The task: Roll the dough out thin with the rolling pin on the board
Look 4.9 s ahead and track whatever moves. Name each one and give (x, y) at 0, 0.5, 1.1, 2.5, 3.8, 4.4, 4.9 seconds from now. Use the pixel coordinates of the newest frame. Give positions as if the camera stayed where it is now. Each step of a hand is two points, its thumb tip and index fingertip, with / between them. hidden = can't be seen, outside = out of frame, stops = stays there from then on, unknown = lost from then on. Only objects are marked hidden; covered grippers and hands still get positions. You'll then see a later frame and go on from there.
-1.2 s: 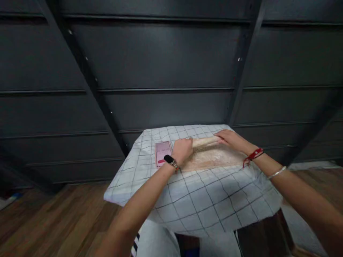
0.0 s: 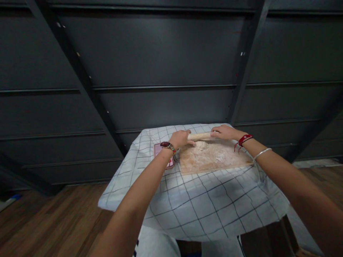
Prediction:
wooden rolling pin: (200, 136) (204, 143) (207, 146) (209, 147) (200, 140) (201, 139) (206, 148)
piece of pale dough: (201, 144) (201, 149) hidden (208, 153) (201, 147) (201, 147) (204, 145)
left hand: (197, 145)/(190, 136) (191, 140)/(188, 143) (193, 144)/(192, 147) (195, 145)/(193, 146) (182, 132)/(177, 129) (188, 138)/(187, 141) (193, 147)/(187, 144)
right hand: (210, 134)/(213, 137) (214, 141)/(214, 141) (217, 138)/(219, 141) (216, 144)/(219, 147) (214, 140)/(214, 140) (207, 133)/(210, 137) (213, 150)/(215, 149)

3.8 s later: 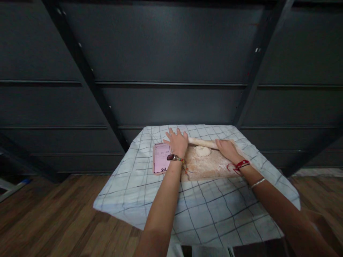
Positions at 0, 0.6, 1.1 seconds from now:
wooden rolling pin: (203, 143) (204, 143) (208, 153)
left hand: (184, 133)/(179, 130) (191, 140)/(189, 143) (194, 152)/(189, 147)
right hand: (217, 144)/(217, 144) (211, 136)/(214, 140) (216, 156)/(218, 154)

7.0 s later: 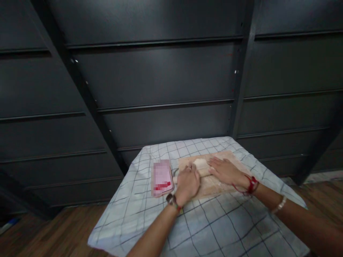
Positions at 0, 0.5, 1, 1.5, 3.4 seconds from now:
wooden rolling pin: (204, 173) (205, 160) (202, 158) (200, 156) (200, 156)
right hand: (209, 169)/(206, 163) (215, 162)/(210, 156) unknown

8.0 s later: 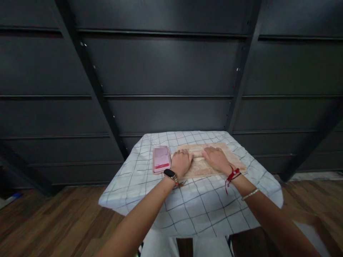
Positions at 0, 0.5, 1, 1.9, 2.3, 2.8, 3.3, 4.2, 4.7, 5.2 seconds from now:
wooden rolling pin: (197, 154) (194, 146) (195, 147) stops
smartphone in pink case: (161, 159) (161, 159) (161, 159) (161, 159) (156, 160) (152, 159) stops
left hand: (192, 154)/(186, 154) (187, 139)/(185, 144) (186, 142)/(184, 145) (189, 148)/(181, 141) (188, 149)/(176, 141) (184, 145)/(172, 136) (190, 146)/(182, 130) unknown

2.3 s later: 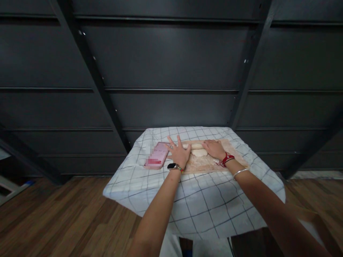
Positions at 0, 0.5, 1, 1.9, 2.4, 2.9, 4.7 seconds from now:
left hand: (190, 144)/(178, 136) (186, 141)/(175, 131) (192, 142)/(185, 126) unknown

